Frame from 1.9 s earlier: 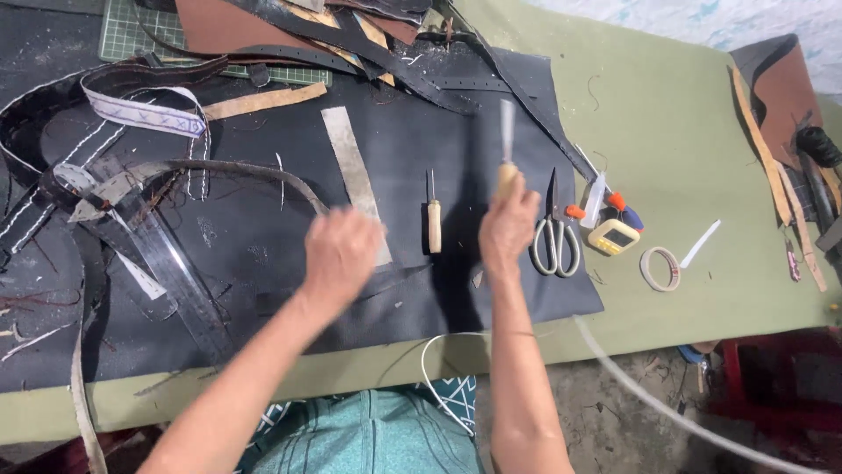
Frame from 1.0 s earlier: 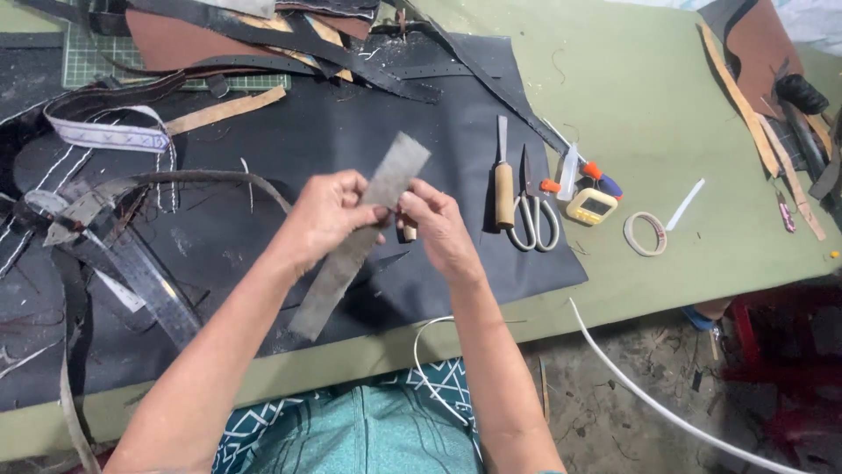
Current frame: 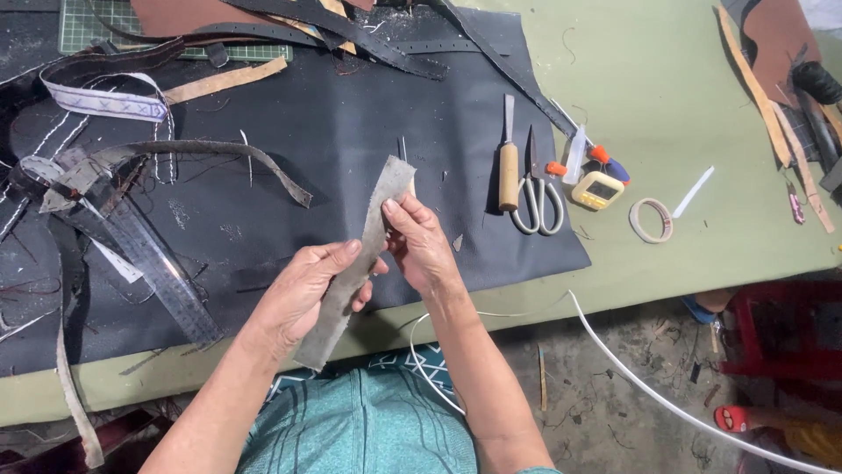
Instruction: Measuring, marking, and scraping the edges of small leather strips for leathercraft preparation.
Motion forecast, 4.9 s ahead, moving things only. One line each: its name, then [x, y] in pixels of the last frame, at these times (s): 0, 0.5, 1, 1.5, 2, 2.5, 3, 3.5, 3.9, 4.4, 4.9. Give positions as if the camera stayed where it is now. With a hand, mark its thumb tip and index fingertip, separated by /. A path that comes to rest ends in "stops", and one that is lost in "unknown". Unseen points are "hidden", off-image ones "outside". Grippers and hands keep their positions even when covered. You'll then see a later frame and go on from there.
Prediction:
short wide grey-backed leather strip: [358, 261] [342, 260] [328, 266] [339, 234] [341, 238] [349, 244] [354, 251] [353, 238] [366, 216] [375, 200] [372, 201]
left hand: [366, 237]/[380, 260] [346, 245]/[361, 260] [337, 260]/[347, 262] [343, 248]/[341, 233] [343, 249]/[344, 245] [346, 260]/[346, 261] [350, 274]/[353, 269] [347, 258]/[352, 262] [345, 261]/[347, 257] [342, 260]/[347, 263] [341, 265]/[345, 268]
right hand: [384, 203]/[376, 197] [372, 208]/[371, 191] [374, 218]/[374, 209] [341, 241]/[339, 197] [345, 230]/[350, 219] [372, 204]/[367, 199] [396, 187]/[392, 192] [371, 197]/[373, 198] [362, 211]/[371, 217] [358, 207]/[372, 218] [337, 229]/[351, 229]

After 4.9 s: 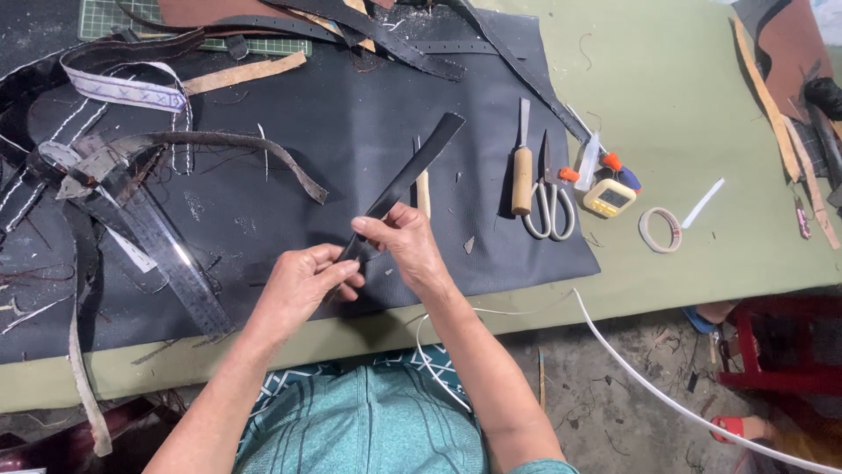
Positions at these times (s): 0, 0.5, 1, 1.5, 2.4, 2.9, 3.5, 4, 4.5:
short wide grey-backed leather strip: [389, 200] [371, 212] [356, 227] [359, 219] outside [82, 214] [81, 225] stops
long stitched black and grey leather strap: [200, 138] [200, 138] [200, 138] [200, 138] [211, 148] [300, 163] [323, 148] [325, 166] [324, 171]
left hand: [355, 262]/[359, 265] [345, 251]/[349, 269] [346, 252]/[358, 259] [357, 240]/[364, 232] [51, 299]/[52, 283] [126, 228]/[49, 193] [219, 166]/[217, 164] [262, 191]/[267, 181] [275, 202]/[286, 188]
right hand: [352, 226]/[366, 227] [361, 210]/[369, 207] [366, 195]/[375, 185] [358, 192]/[374, 195] [338, 183]/[332, 178] [413, 218]/[408, 223] [443, 194]/[439, 198] [415, 185]/[419, 159] [321, 195]/[325, 195]

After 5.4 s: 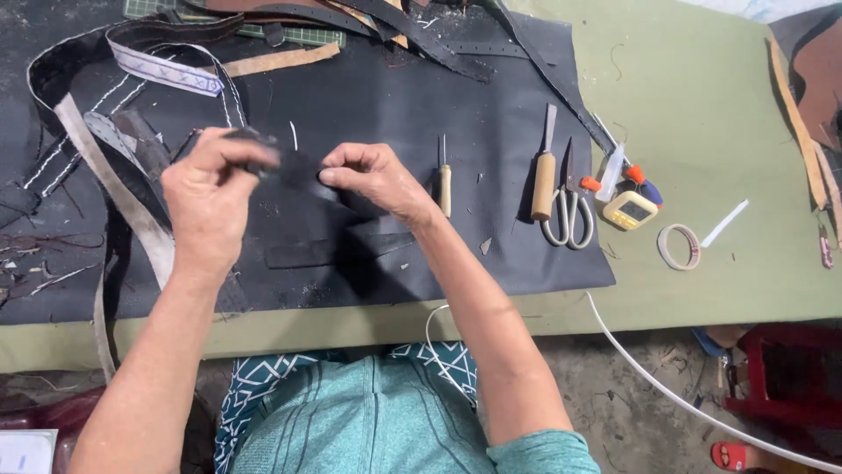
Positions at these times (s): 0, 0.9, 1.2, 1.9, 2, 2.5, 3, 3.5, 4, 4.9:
long stitched black and grey leather strap: [300, 171] [308, 108] [311, 84] [276, 78] [262, 100] [338, 194] [399, 185] [386, 189] [350, 170] [366, 167]
left hand: [260, 157]/[267, 146] [257, 66]/[259, 99] outside/[221, 34] outside [120, 31]/[132, 50] [304, 201]/[289, 199] [398, 188]/[388, 201] [388, 193]/[385, 202] [362, 165]/[367, 175] [359, 168]/[370, 156]
right hand: [321, 177]/[318, 171] [393, 176]/[392, 182] [432, 198]/[430, 199] [423, 186]/[426, 192] [433, 190]/[438, 198] [421, 181]/[415, 181] [394, 223]/[400, 196] [380, 223]/[384, 235] [364, 244]/[373, 258] [560, 207]/[572, 195]

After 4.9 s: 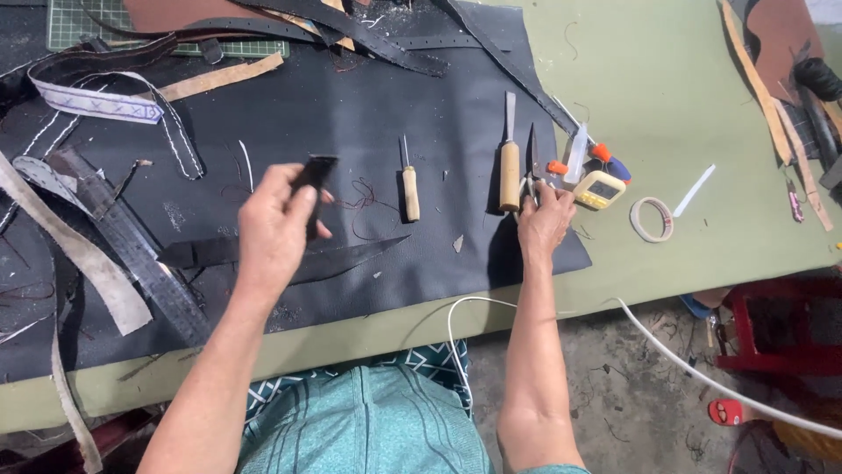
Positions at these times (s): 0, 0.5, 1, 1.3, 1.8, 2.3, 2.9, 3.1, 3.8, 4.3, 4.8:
long stitched black and grey leather strap: [309, 191] [313, 211] [330, 209] [340, 211] [351, 212] [350, 217] [333, 231] [356, 230] [339, 224] [324, 223] [325, 223]
small wooden-handled awl: [409, 183] [396, 166] [355, 213] [362, 215] [360, 201] [378, 210] [404, 225] [396, 223] [356, 256] [335, 225] [333, 215]
left hand: [307, 190]/[318, 176] [317, 194]/[323, 186] [341, 204]/[339, 193] [337, 204]/[341, 201] [355, 215]/[350, 194] [337, 215]/[346, 208] [215, 167]/[242, 115] [358, 242]/[350, 218] [339, 229]/[340, 216] [321, 228]/[320, 213] [320, 227]/[321, 214]
right hand: [530, 198]/[540, 185] [394, 183]/[411, 153] [393, 222]/[382, 208] [377, 203]/[376, 182] [370, 213]/[375, 200] [372, 218]/[376, 210] [393, 215]/[403, 218] [387, 226]/[394, 222] [372, 252]/[354, 224] [358, 244]/[342, 226] [355, 243]/[337, 224]

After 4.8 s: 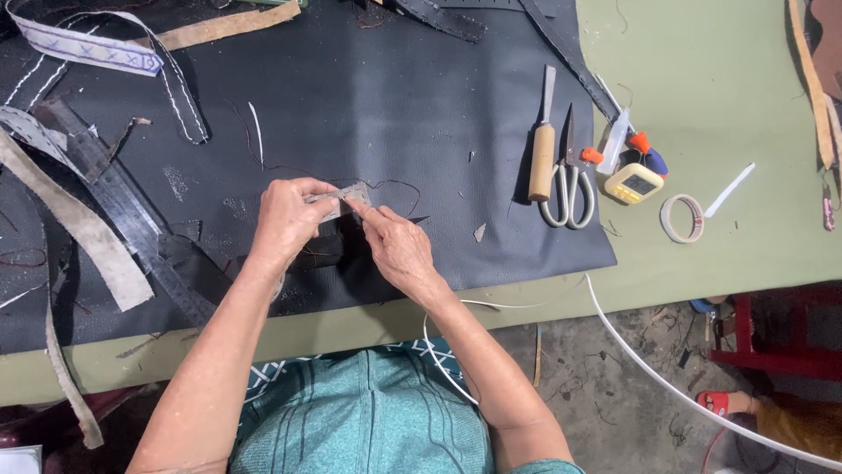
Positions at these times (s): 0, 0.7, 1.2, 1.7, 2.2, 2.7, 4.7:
long stitched black and grey leather strap: [337, 200] [340, 199] [345, 200] [336, 209] [250, 306] [244, 313] [466, 236]
small wooden-handled awl: [360, 213] [356, 211] [355, 209] [358, 210] [389, 264] [387, 269] [522, 226]
left hand: [331, 204]/[333, 189] [333, 205]/[336, 194] [331, 202]/[335, 196] [342, 206]/[338, 202] [363, 237]/[367, 234] [360, 244]/[365, 243] [118, 204]/[117, 215]
right hand: [369, 225]/[351, 202] [370, 224]/[351, 200] [377, 222]/[350, 201] [372, 219]/[356, 205] [393, 260]/[373, 236] [389, 266]/[371, 244] [519, 222]/[525, 192]

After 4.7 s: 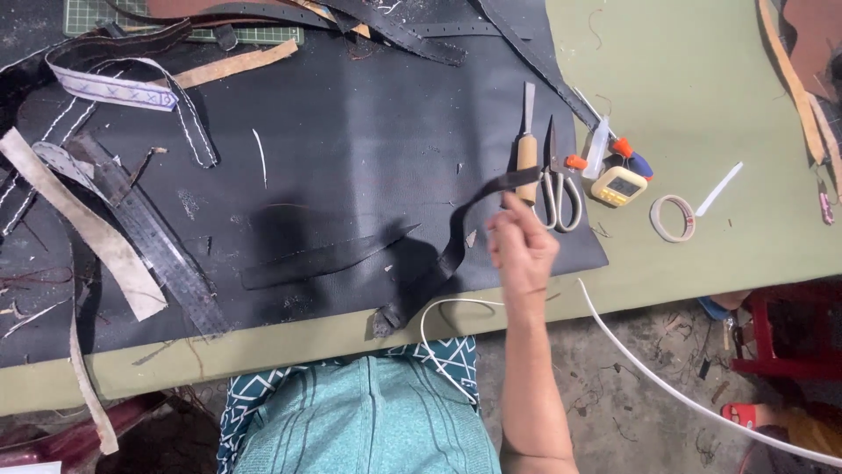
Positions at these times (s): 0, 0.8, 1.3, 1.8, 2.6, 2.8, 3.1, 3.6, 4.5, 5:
long stitched black and grey leather strap: [455, 237] [388, 240] [383, 244] [379, 245] [380, 252] [380, 252] [381, 252] [379, 252] [341, 272] [325, 267]
small wooden-handled awl: [507, 224] [412, 264] [407, 273] [402, 275] [411, 298] [414, 299] [409, 299] [409, 301] [388, 249] [390, 177]
left hand: [139, 204]/[138, 213] [372, 220]/[381, 220] [370, 224]/[372, 216] [368, 230]/[370, 224] [366, 239]/[376, 235] [383, 262]/[381, 239] [376, 244]/[377, 237] [371, 243]/[374, 234] [332, 199]/[338, 211] [313, 193]/[317, 197]
right hand: [504, 221]/[507, 193] [411, 256]/[397, 231] [403, 263]/[388, 241] [402, 265]/[386, 242] [394, 268]/[388, 251] [397, 268]/[392, 251] [394, 270]/[387, 251] [395, 273]/[385, 249] [387, 251]/[372, 227] [386, 184]/[389, 173]

